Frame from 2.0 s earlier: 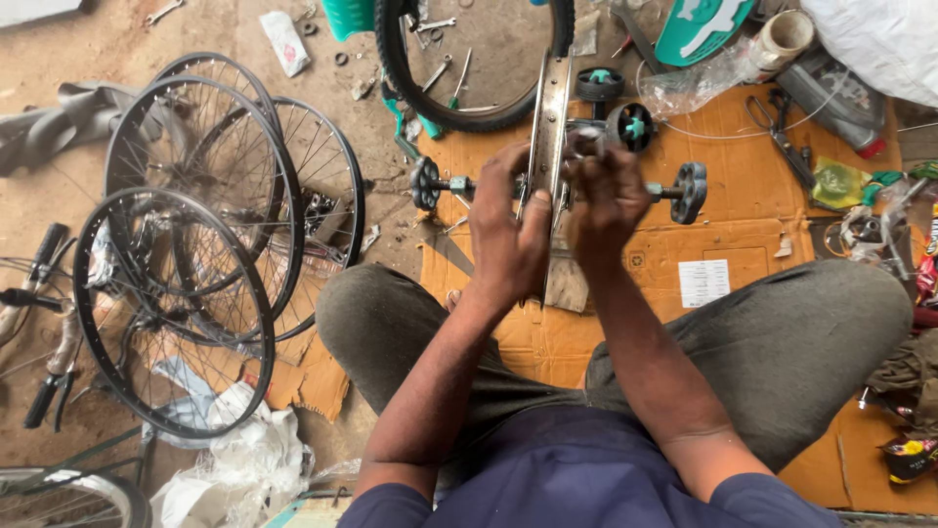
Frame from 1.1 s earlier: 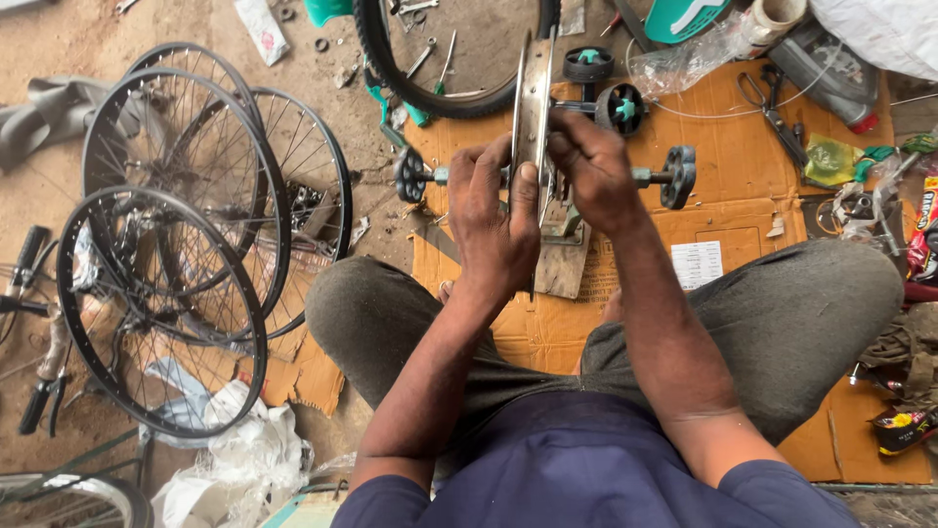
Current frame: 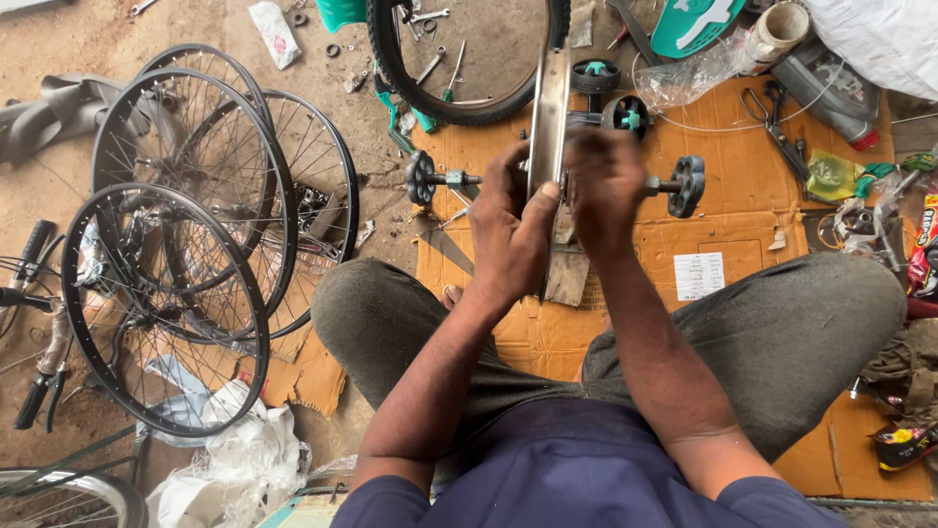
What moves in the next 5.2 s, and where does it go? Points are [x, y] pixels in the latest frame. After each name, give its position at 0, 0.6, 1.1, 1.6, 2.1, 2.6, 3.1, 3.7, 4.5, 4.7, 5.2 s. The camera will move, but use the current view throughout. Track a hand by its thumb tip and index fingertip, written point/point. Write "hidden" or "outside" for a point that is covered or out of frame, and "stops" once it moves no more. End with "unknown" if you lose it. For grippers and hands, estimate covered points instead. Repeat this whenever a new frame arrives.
left hand: [547, 191]/[531, 152] [547, 183]/[530, 149] [543, 187]/[535, 141] [545, 177]/[537, 140] [543, 176]/[533, 140] [548, 179]/[538, 138] [535, 177]/[527, 141] stops
right hand: [585, 136]/[578, 138] [552, 158]/[549, 138] [559, 195]/[552, 145] [540, 181]/[544, 155] [550, 191]/[536, 153] [539, 160]/[538, 148] [559, 197]/[557, 190] [551, 204]/[557, 189] [559, 183]/[558, 157] [522, 180]/[523, 168] [552, 198]/[549, 186]

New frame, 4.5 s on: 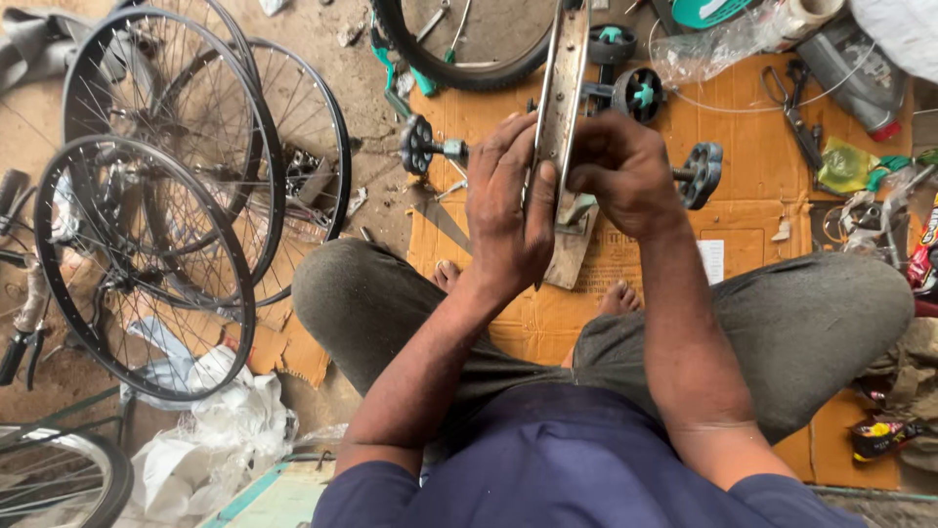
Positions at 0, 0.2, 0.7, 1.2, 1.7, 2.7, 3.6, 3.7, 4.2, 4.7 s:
right hand: [569, 172]/[569, 143] [528, 164]/[530, 151] [560, 189]/[558, 176] [555, 191]/[536, 151] [564, 180]/[563, 157] [569, 176]/[566, 162] [544, 185]/[551, 170] [573, 178]/[565, 161] [584, 193]/[550, 152] [568, 202]/[564, 159]

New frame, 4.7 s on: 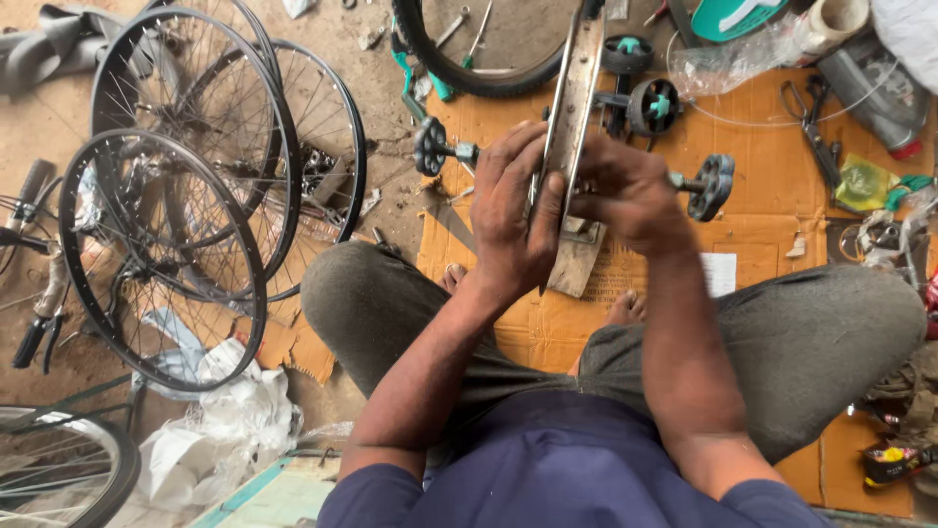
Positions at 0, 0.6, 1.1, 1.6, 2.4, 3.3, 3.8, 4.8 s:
right hand: [575, 209]/[572, 166] [592, 201]/[558, 158] [545, 166]/[550, 167] [544, 191]/[554, 153] [588, 150]/[605, 136] [563, 162]/[552, 139] [564, 179]/[576, 147] [568, 189]/[577, 176]

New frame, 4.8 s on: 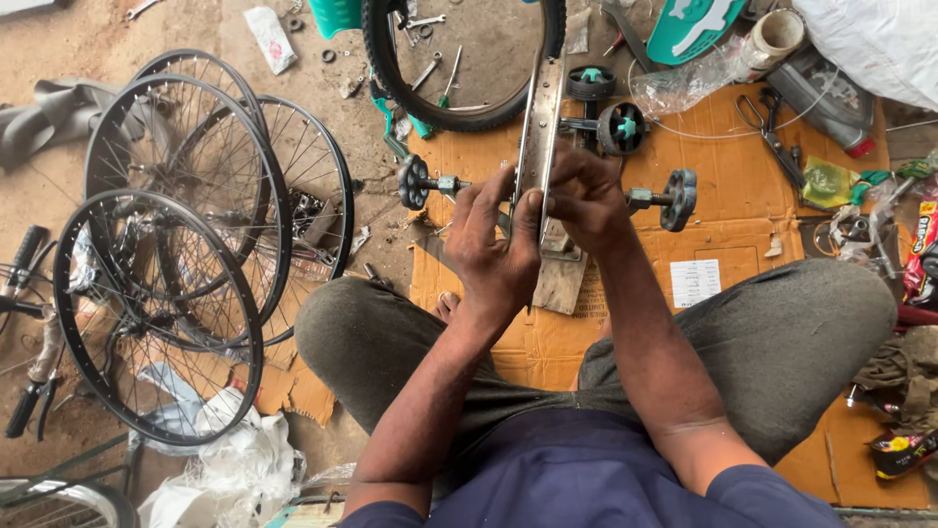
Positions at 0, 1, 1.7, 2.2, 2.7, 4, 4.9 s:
left hand: [531, 196]/[508, 164] [506, 165]/[540, 174] [507, 166]/[545, 174] [503, 181]/[536, 190] [496, 171]/[535, 183] [505, 158]/[544, 172] [500, 176]/[539, 171]
right hand: [543, 204]/[550, 192] [522, 172]/[545, 160] [516, 190]/[538, 154] [516, 169]/[533, 152] [499, 179]/[535, 161] [540, 202]/[527, 159] [522, 192]/[525, 154]

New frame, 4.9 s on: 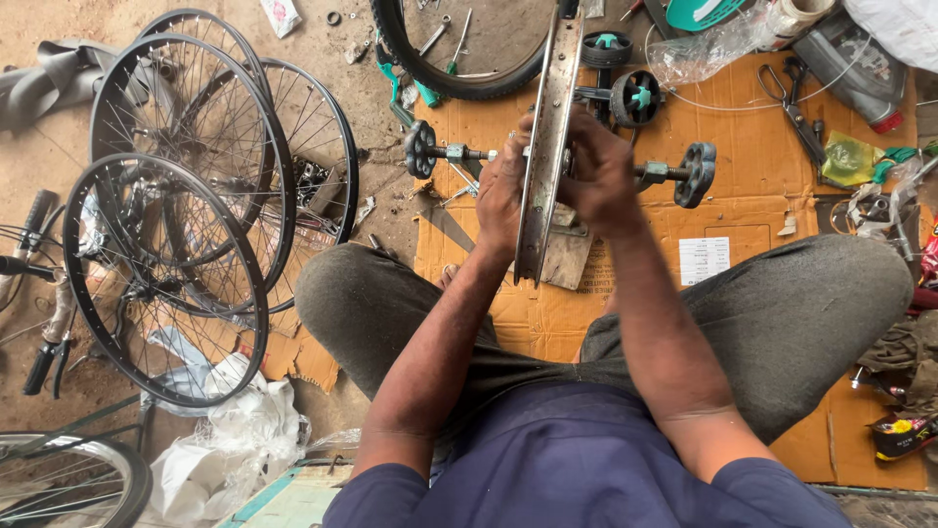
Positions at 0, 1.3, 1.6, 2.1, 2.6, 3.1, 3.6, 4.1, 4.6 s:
left hand: [506, 150]/[547, 146] [520, 152]/[536, 153] [517, 148]/[536, 151] [486, 132]/[516, 149] [486, 135]/[508, 152] [546, 174]/[519, 155] [571, 188]/[516, 129] [575, 192]/[524, 135] [575, 193]/[527, 129]
right hand: [528, 168]/[532, 127] [537, 225]/[539, 206] [537, 220]/[535, 186] [513, 180]/[536, 143] [491, 189]/[521, 151] [534, 150]/[519, 127] [542, 171]/[540, 116] [536, 149]/[552, 126] [538, 163]/[544, 137]

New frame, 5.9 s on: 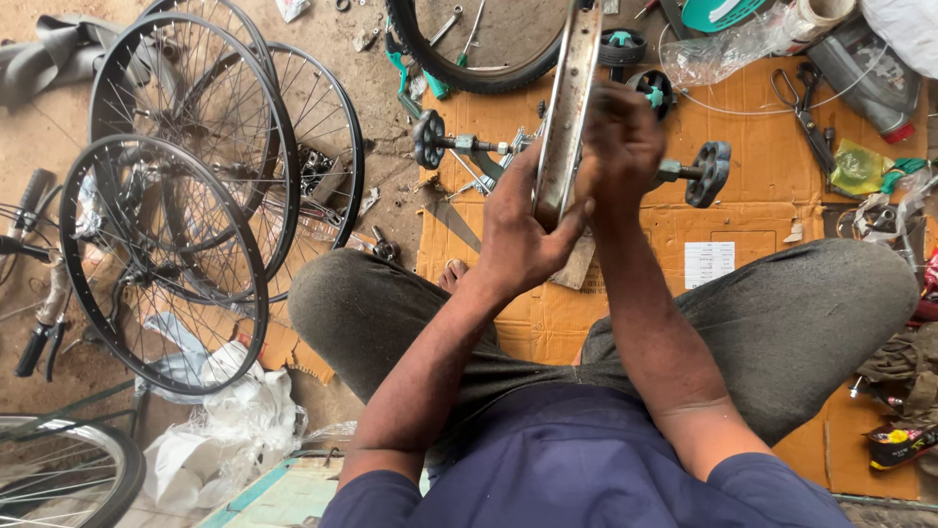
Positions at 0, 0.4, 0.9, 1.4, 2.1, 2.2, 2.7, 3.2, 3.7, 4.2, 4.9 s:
small silver spoked wheel rim: [564, 135] [554, 139] [544, 128] [547, 141] [547, 135] [550, 137] [547, 134] [544, 129] [537, 133] [547, 128] [553, 103]
left hand: [588, 202]/[551, 135] [586, 191]/[531, 118] [573, 164]/[521, 109] [583, 162]/[527, 107] [584, 162]/[524, 97] [588, 163]/[526, 98] [585, 163]/[523, 101] [584, 169]/[523, 107] [579, 175]/[524, 115] [588, 176]/[522, 115] [588, 153]/[511, 92]
right hand: [594, 107]/[596, 95] [561, 139]/[553, 109] [563, 166]/[545, 120] [570, 148]/[557, 114] [586, 163]/[563, 111] [524, 124]/[527, 112] [562, 154]/[556, 131] [578, 149]/[544, 113] [547, 151]/[552, 139] [545, 124]/[552, 110] [560, 102]/[547, 92]

